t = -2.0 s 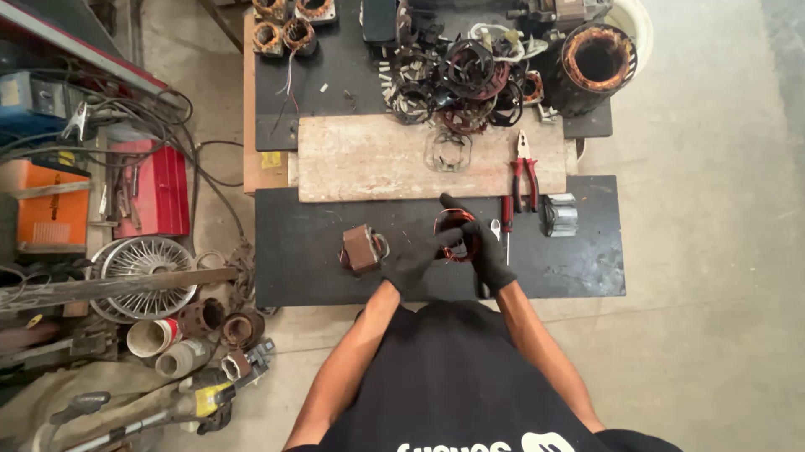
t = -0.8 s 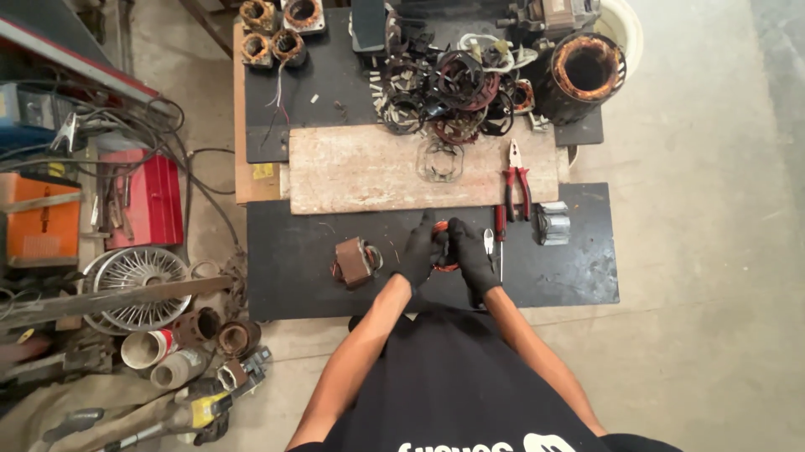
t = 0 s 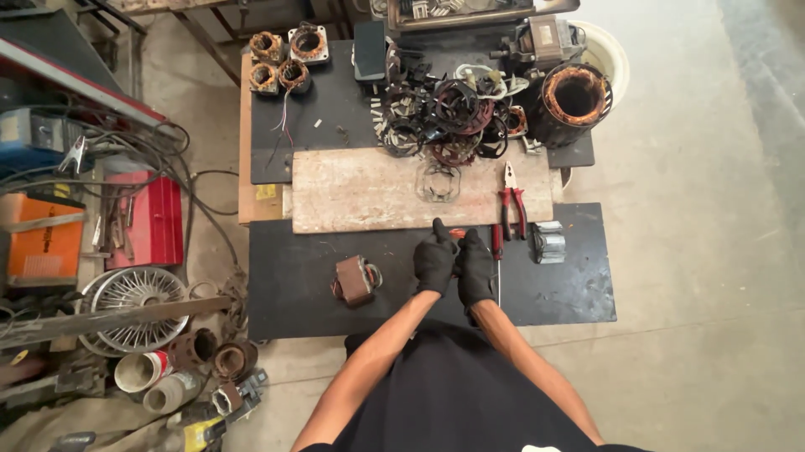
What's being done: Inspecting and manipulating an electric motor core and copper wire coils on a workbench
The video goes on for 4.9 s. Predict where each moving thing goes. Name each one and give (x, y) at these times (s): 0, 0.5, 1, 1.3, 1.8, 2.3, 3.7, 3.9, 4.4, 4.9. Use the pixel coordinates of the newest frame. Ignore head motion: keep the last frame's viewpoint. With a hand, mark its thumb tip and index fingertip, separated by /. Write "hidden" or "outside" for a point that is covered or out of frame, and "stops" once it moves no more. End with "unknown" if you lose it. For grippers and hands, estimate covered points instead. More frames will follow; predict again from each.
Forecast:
bright copper wire coil: (457, 245) (460, 251) (473, 246) (469, 250) (457, 256) (435, 246) stops
left hand: (439, 222)/(455, 247) (456, 244)/(456, 255) (470, 249)/(463, 262) (460, 254)/(457, 266) (468, 270)/(441, 257) (322, 293)/(319, 290) (354, 292)/(356, 277) (334, 284)/(336, 278) (334, 278)/(328, 283) (347, 278)/(351, 272)
right hand: (470, 230)/(459, 246) (478, 226)/(476, 248) (481, 230)/(484, 244) (484, 231)/(477, 245) (469, 231)/(472, 239) (385, 258)/(385, 249) (378, 272)/(381, 261) (375, 268)/(376, 259) (364, 277)/(362, 268) (370, 276)/(379, 264)

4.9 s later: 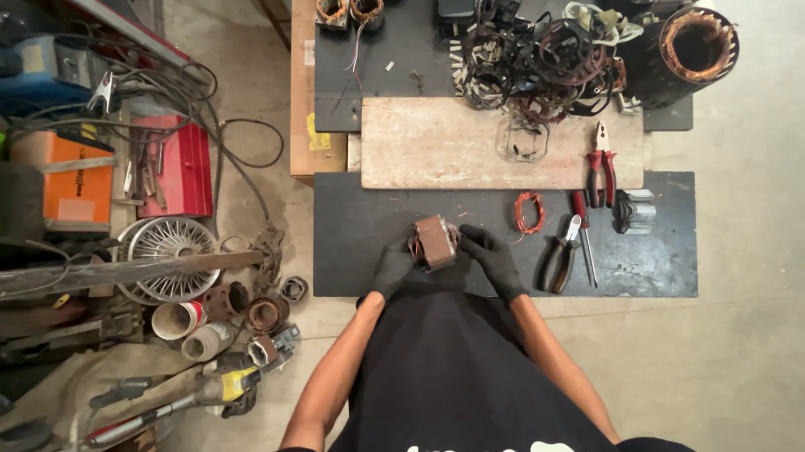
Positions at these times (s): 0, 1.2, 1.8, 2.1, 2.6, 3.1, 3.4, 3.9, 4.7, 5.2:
left hand: (421, 241)/(424, 236) (425, 249)/(425, 235) (419, 247)/(416, 247) (416, 244)/(414, 242) (422, 253)/(423, 243) (417, 246)/(423, 244) (410, 242)/(407, 250) (395, 239)/(397, 245) (421, 252)/(426, 247) (428, 239)/(427, 245)
right hand: (458, 241)/(462, 228) (459, 245)/(464, 231) (450, 238)/(449, 231) (446, 237)/(444, 233) (465, 227)/(465, 223) (464, 239)/(461, 227) (457, 235)/(453, 227) (454, 231)/(452, 221) (454, 251)/(465, 219) (462, 228)/(464, 221)

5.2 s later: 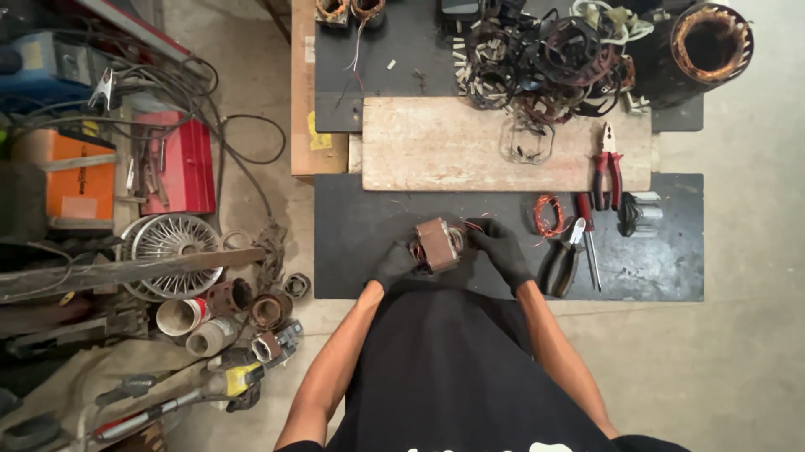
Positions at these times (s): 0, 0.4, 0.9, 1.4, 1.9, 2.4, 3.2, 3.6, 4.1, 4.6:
left hand: (428, 240)/(428, 246) (433, 238)/(428, 245) (423, 245)/(425, 251) (391, 237)/(412, 237) (396, 242)/(397, 247) (415, 241)/(407, 243) (422, 259)/(428, 243) (401, 250)/(406, 245) (396, 238)/(400, 240) (412, 243)/(402, 249)
right hand: (463, 228)/(465, 221) (458, 230)/(460, 221) (487, 213)/(486, 207) (476, 215)/(478, 206) (446, 226)/(445, 221) (437, 226)/(436, 218) (456, 234)/(455, 224) (450, 240)/(450, 234) (447, 245)/(453, 238) (438, 247)/(438, 245)

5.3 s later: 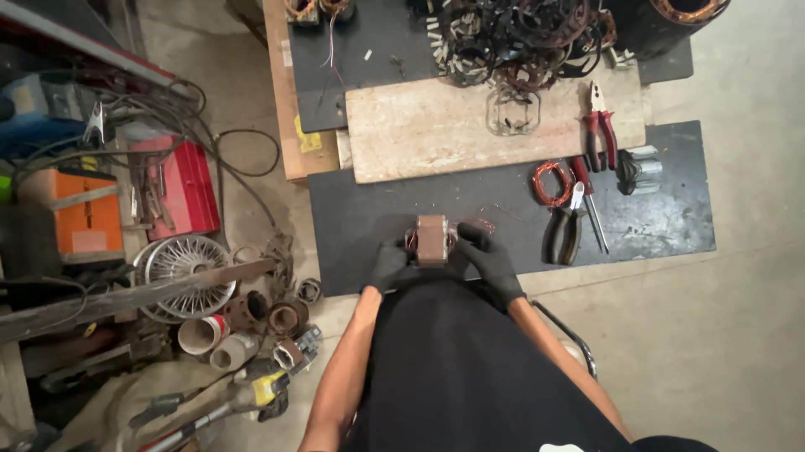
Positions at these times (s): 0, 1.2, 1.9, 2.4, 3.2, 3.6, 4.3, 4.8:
left hand: (415, 249)/(417, 238) (404, 242)/(404, 241) (416, 252)/(422, 243) (412, 220)/(406, 231) (413, 242)/(405, 234) (416, 241)/(417, 235) (404, 224)/(401, 230) (418, 245)/(419, 241)

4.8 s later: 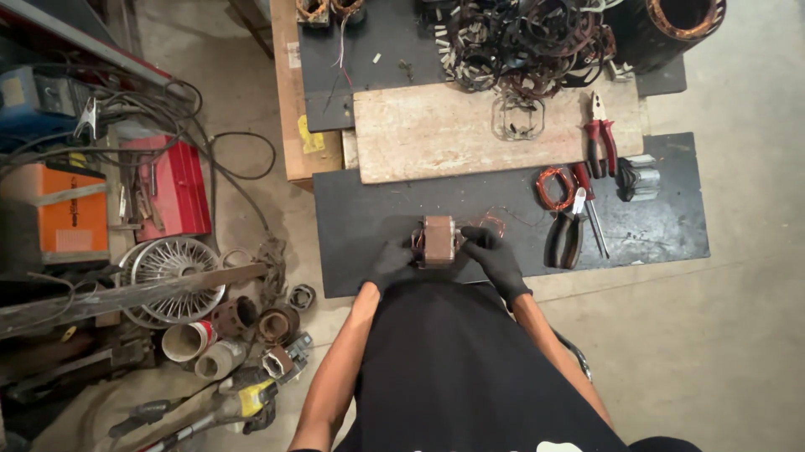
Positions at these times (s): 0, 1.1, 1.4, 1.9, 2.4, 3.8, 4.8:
loose thin copper wire strands: (491, 225) (491, 225) (491, 225) (491, 225) (491, 225) (491, 225) (481, 240)
left hand: (423, 251)/(423, 247) (410, 240)/(406, 246) (419, 250)/(423, 243) (427, 234)/(429, 232) (422, 235)/(414, 235) (428, 259)/(421, 249) (421, 239)/(419, 238)
right hand: (460, 244)/(465, 231) (455, 243)/(452, 236) (469, 240)/(467, 230) (460, 238)/(461, 228) (451, 233)/(452, 227) (462, 245)/(462, 229) (487, 228)/(492, 221)

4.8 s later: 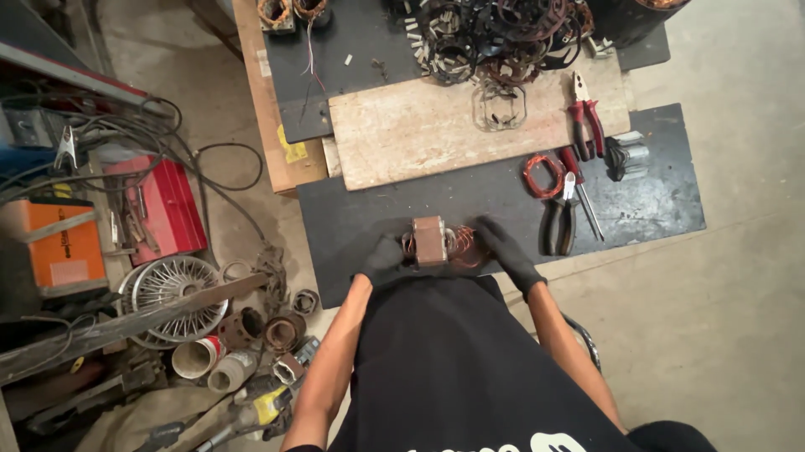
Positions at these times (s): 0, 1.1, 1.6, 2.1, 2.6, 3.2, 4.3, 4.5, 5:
loose thin copper wire strands: (468, 244) (498, 260) stops
left hand: (413, 239)/(411, 239) (397, 234)/(394, 242) (390, 233)/(390, 242) (411, 231)/(407, 233) (411, 239)/(410, 237) (422, 250)/(426, 242) (412, 233)/(406, 239) (406, 241)/(406, 241) (415, 239)/(413, 241)
right hand: (476, 224)/(482, 214) (488, 214)/(491, 198) (459, 233)/(458, 219) (440, 233)/(438, 228) (457, 231)/(457, 220) (454, 238)/(455, 226) (447, 232)/(447, 224) (454, 234)/(454, 226) (451, 243)/(455, 224)

